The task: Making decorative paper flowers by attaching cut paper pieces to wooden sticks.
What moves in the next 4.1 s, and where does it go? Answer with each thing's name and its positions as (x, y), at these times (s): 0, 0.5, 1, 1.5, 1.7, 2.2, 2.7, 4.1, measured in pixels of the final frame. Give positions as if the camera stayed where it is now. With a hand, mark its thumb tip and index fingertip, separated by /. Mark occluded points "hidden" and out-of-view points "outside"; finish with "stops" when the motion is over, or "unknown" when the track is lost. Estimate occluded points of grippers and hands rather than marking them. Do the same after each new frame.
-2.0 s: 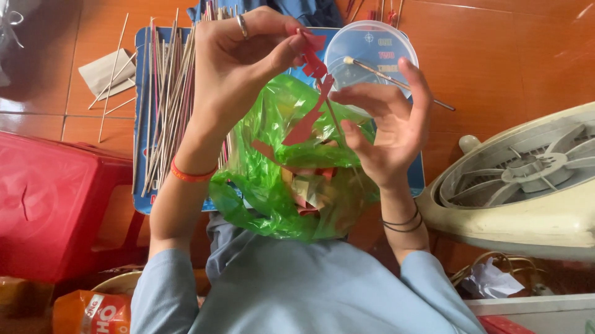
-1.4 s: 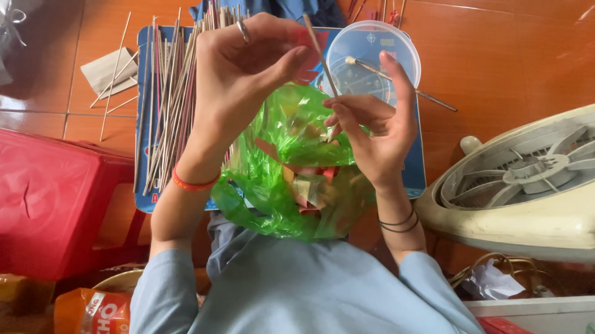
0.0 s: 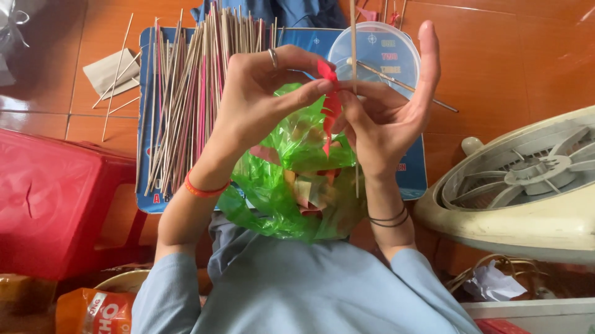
red fringed paper strip: (330, 100) (320, 83) (309, 77) (305, 94) (308, 101) (304, 99) (280, 102) (297, 114)
thin wooden stick: (355, 93) (352, 73) (340, 95) (342, 136) (356, 148) (370, 197) (377, 224) (403, 267)
left hand: (325, 88)/(327, 71) (307, 65)/(305, 54) (299, 50)/(300, 34) (311, 66)/(314, 54) (313, 75)/(318, 67) (306, 71)/(307, 62) (276, 81)/(277, 71) (291, 102)/(292, 92)
right hand: (346, 93)/(434, 40) (353, 85)/(422, 28) (344, 105)/(399, 48) (333, 67)/outside (332, 63)/(380, 4) (384, 75)/(390, 16) (406, 197)/(422, 168) (409, 265)/(403, 251)

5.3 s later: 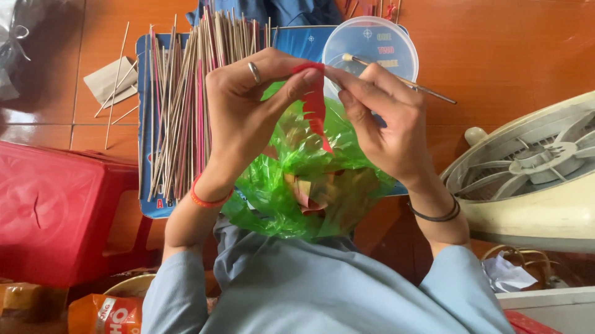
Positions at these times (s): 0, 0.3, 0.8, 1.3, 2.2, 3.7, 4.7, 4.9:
red fringed paper strip: (315, 102) (315, 101) (324, 103) (323, 104) (320, 105) (320, 123) (318, 107) (315, 105)
thin wooden stick: (342, 89) (335, 91) hidden hidden hidden (372, 172) hidden hidden
left hand: (312, 77)/(313, 69) (316, 77)/(314, 69) (325, 82)/(324, 72) (328, 86)/(330, 74) (324, 80)/(317, 72) (322, 92)/(288, 77) (315, 82)/(312, 74) (314, 85)/(314, 76)
right hand: (342, 90)/(330, 68) (333, 97)/(327, 79) (358, 79)/(325, 49) (344, 72)/(318, 81) (346, 68)/(332, 67) (332, 87)/(316, 41) (331, 80)/(370, 27) (328, 84)/(365, 28)

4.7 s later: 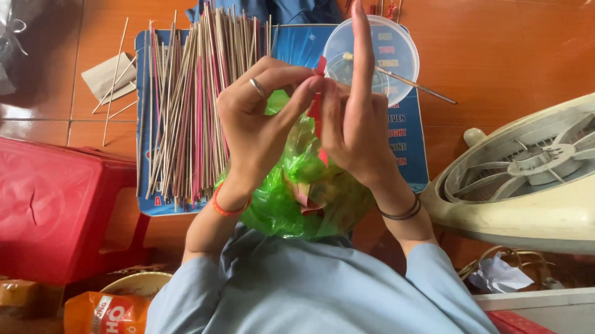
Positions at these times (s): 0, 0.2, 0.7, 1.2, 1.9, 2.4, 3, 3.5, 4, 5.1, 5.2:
red fringed paper strip: (317, 107) (314, 104) (317, 67) (316, 66) (310, 65) (311, 64) (308, 66) (315, 71) (313, 71) (307, 61) (303, 61)
thin wooden stick: hidden hidden (330, 98) (329, 100) (332, 110) (328, 101) (329, 106) (334, 105) (332, 103) stops
left hand: (314, 81)/(312, 73) (314, 84)/(313, 75) (309, 83)/(304, 60) (306, 79)/(302, 62) (298, 74)/(295, 62) (300, 74)/(300, 68) (300, 72)/(301, 72) (313, 79)/(317, 73) (310, 79)/(314, 73) (313, 86)/(313, 71) (314, 86)/(310, 71)
right hand: (330, 79)/(370, 26) (327, 83)/(365, 28) (332, 100)/(359, 36) (320, 98)/(345, 38) (322, 111)/(377, 69) (326, 104)/(396, 45) (327, 113)/(401, 58) (331, 107)/(404, 43) (330, 111)/(395, 58) (329, 110)/(387, 64) (329, 108)/(388, 65)

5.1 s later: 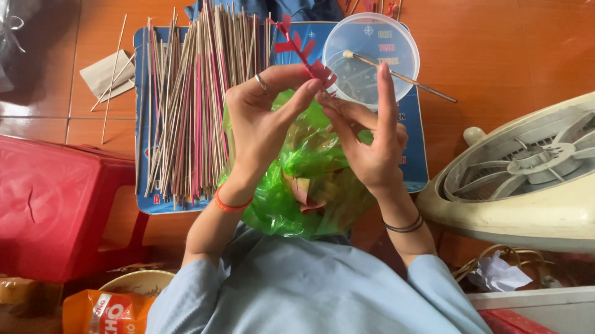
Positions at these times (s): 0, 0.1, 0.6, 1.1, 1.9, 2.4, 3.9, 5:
red fringed paper strip: (309, 60) (305, 60) (305, 51) (308, 61) (310, 56) (302, 54) (300, 57) (293, 52)
thin wooden stick: (333, 100) (332, 99) (333, 99) (332, 99) (333, 102) (331, 101) (328, 98) (313, 93)
left hand: (314, 86)/(314, 71) (315, 86)/(312, 71) (316, 85)/(307, 72) (309, 73)/(312, 75) (318, 84)/(317, 75) (317, 75)/(295, 51) (311, 80)/(307, 73) (300, 77)/(302, 72)
right hand: (330, 109)/(389, 64) (329, 108)/(389, 65) (331, 106)/(391, 66) (333, 105)/(382, 66) (329, 106)/(384, 59) (326, 105)/(386, 60) (321, 101)/(367, 55) (317, 94)/(367, 39)

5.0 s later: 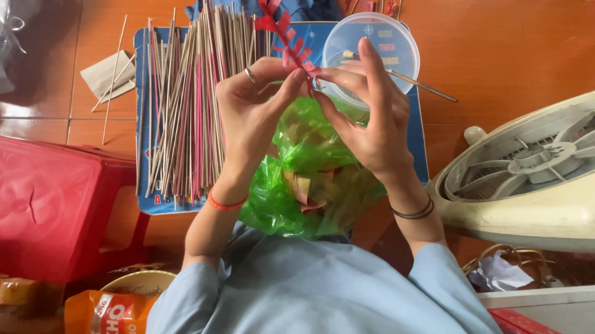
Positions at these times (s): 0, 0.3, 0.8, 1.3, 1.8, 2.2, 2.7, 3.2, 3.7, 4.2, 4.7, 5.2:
red fringed paper strip: (293, 52) (294, 50) (292, 56) (289, 60) (288, 61) (283, 55) (285, 55) (289, 58) (286, 55) (292, 58) (306, 64) (306, 63)
thin wooden stick: (312, 93) (310, 93) (312, 125) (313, 114) (308, 96) (308, 95) (321, 112) (319, 129) (318, 110) (316, 111) (320, 109) (320, 107)
left hand: (299, 76)/(302, 71) (300, 77)/(301, 72) (287, 75)/(290, 70) (283, 70)/(284, 66) (286, 71)/(288, 69) (287, 71)/(289, 67) (288, 73)/(290, 70) (289, 73)/(292, 70) (290, 74)/(292, 71) (291, 71)/(296, 62) (294, 75)/(298, 67) (295, 78)/(298, 70)
right hand: (317, 93)/(366, 38) (307, 92)/(366, 28) (313, 77)/(342, 11) (291, 105)/(323, 39) (306, 84)/(331, 42) (303, 85)/(321, 46) (308, 89)/(321, 45) (298, 96)/(319, 53) (311, 83)/(329, 43) (312, 87)/(320, 43) (315, 81)/(329, 35) (319, 75)/(329, 32)

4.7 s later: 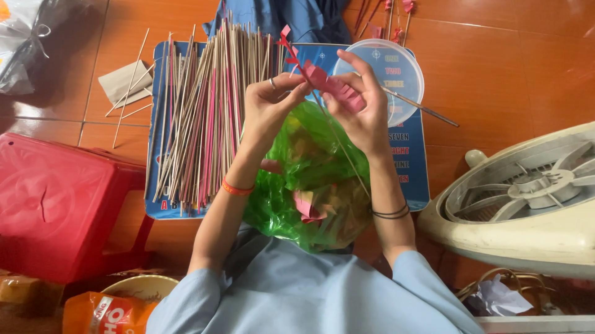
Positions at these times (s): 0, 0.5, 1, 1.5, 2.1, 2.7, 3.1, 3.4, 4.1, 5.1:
red fringed paper strip: (318, 78) (318, 77) (317, 79) (312, 76) (308, 76) (298, 68) (293, 66) (281, 60) (284, 64) (279, 58)
thin wooden stick: (329, 121) (329, 119) (328, 127) (325, 119) (323, 117) (319, 107) (314, 108) (306, 97) (309, 105) (307, 95)
left hand: (306, 87)/(310, 80) (306, 90)/(310, 83) (304, 86)/(307, 84) (307, 89)/(310, 87) (308, 88)/(312, 85) (300, 83)/(304, 80) (296, 83)/(301, 79) (284, 76)/(289, 72) (291, 80)/(296, 74) (291, 79)/(296, 74)
right hand: (326, 94)/(342, 52) (330, 89)/(342, 48) (315, 110)/(343, 47) (318, 105)/(354, 41) (319, 106)/(351, 46) (314, 110)/(338, 50) (316, 112)/(332, 54) (309, 111)/(341, 48) (316, 112)/(333, 54) (318, 102)/(343, 45)

